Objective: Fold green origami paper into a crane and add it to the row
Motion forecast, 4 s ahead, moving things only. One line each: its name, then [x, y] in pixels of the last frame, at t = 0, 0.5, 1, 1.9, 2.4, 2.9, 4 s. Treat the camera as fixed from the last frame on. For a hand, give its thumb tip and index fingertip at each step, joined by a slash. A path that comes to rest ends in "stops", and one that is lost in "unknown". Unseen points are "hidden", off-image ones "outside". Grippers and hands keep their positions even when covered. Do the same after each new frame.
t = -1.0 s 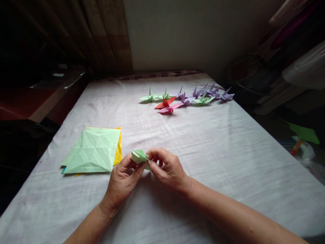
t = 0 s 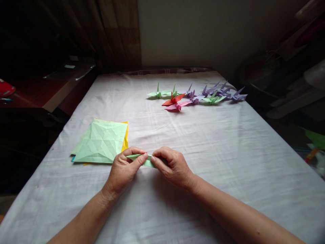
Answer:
green folded origami paper: [144, 160] [154, 152] [156, 149] [158, 150] [158, 150] [159, 151] [162, 158]
left hand: [148, 155]/[145, 155] [144, 153]/[146, 143] [161, 174]/[160, 152] [148, 173]/[143, 152] [170, 173]/[166, 150] [162, 172]/[156, 153] [161, 164]/[161, 153]
right hand: [153, 157]/[152, 163] [162, 149]/[162, 151] [163, 151]/[159, 141] unknown

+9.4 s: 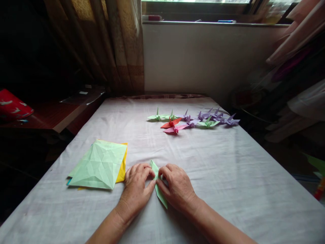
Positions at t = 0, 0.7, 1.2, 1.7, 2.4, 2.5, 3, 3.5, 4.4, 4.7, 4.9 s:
left hand: [153, 181]/[154, 179] [151, 179]/[154, 178] [152, 179]/[154, 178] [152, 180]/[154, 179] [152, 179]/[154, 176] [152, 180]/[154, 176] [154, 183]/[155, 177] [154, 182]/[154, 178] [154, 180]/[155, 175] [152, 184]/[161, 178] [156, 186]/[161, 181]
right hand: [159, 178]/[160, 178] [159, 179]/[160, 179] [160, 179]/[160, 179] [160, 178]/[160, 179] [163, 174]/[160, 173] [165, 173]/[161, 170] [162, 180]/[157, 174] [162, 185]/[152, 172] [160, 179]/[158, 162] [163, 173]/[160, 161] [166, 172]/[161, 164]

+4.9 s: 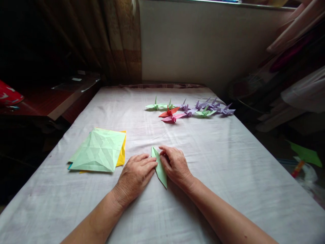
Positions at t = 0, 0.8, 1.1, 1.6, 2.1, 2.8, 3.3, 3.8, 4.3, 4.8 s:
green folded origami paper: [159, 167] [157, 156] stops
left hand: [154, 169]/[159, 164] [157, 167]/[159, 166] [155, 162]/[156, 163] [155, 160]/[155, 164] [155, 160]/[153, 164] [154, 161]/[153, 164] [154, 160]/[153, 161] [155, 163]/[154, 163] [154, 164]/[153, 162] [155, 162]/[152, 154]
right hand: [164, 157]/[159, 150] [162, 163]/[159, 163] [161, 158]/[162, 163] [161, 158]/[162, 163] [161, 158]/[162, 163] [161, 159]/[163, 163] [161, 159]/[160, 159] [161, 161]/[159, 160] [162, 162]/[159, 161] [163, 159]/[160, 156]

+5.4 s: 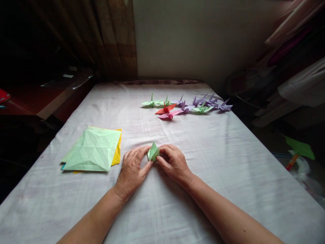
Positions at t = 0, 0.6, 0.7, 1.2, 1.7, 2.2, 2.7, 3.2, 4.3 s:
left hand: [150, 160]/[151, 148] [145, 155]/[143, 143] [143, 151]/[142, 146] [154, 159]/[151, 153] [157, 164]/[154, 161] [155, 163]/[153, 160] [154, 162]/[150, 158] [156, 166]/[154, 162] [148, 163]/[148, 155]
right hand: [158, 156]/[157, 154] [158, 154]/[156, 150] [158, 154]/[156, 150] [159, 156]/[156, 150] [155, 157]/[155, 155] [157, 156]/[157, 153] [157, 157]/[158, 159] stops

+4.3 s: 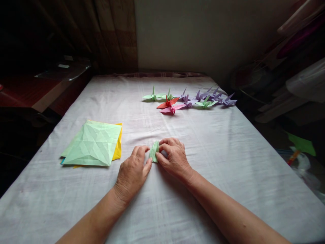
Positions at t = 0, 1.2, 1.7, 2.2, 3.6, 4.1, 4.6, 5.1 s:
left hand: [149, 159]/[149, 151] [147, 171]/[157, 163] [156, 177]/[157, 163] [152, 176]/[156, 161] [147, 170]/[155, 162] [149, 169]/[156, 162] [150, 168]/[156, 163] [149, 166]/[155, 163]
right hand: [157, 153]/[158, 154] [152, 147]/[157, 146] [155, 146]/[158, 144] [156, 155]/[158, 146] [158, 165]/[154, 153] [160, 166]/[155, 157] [159, 165]/[155, 154] [161, 158]/[156, 152]

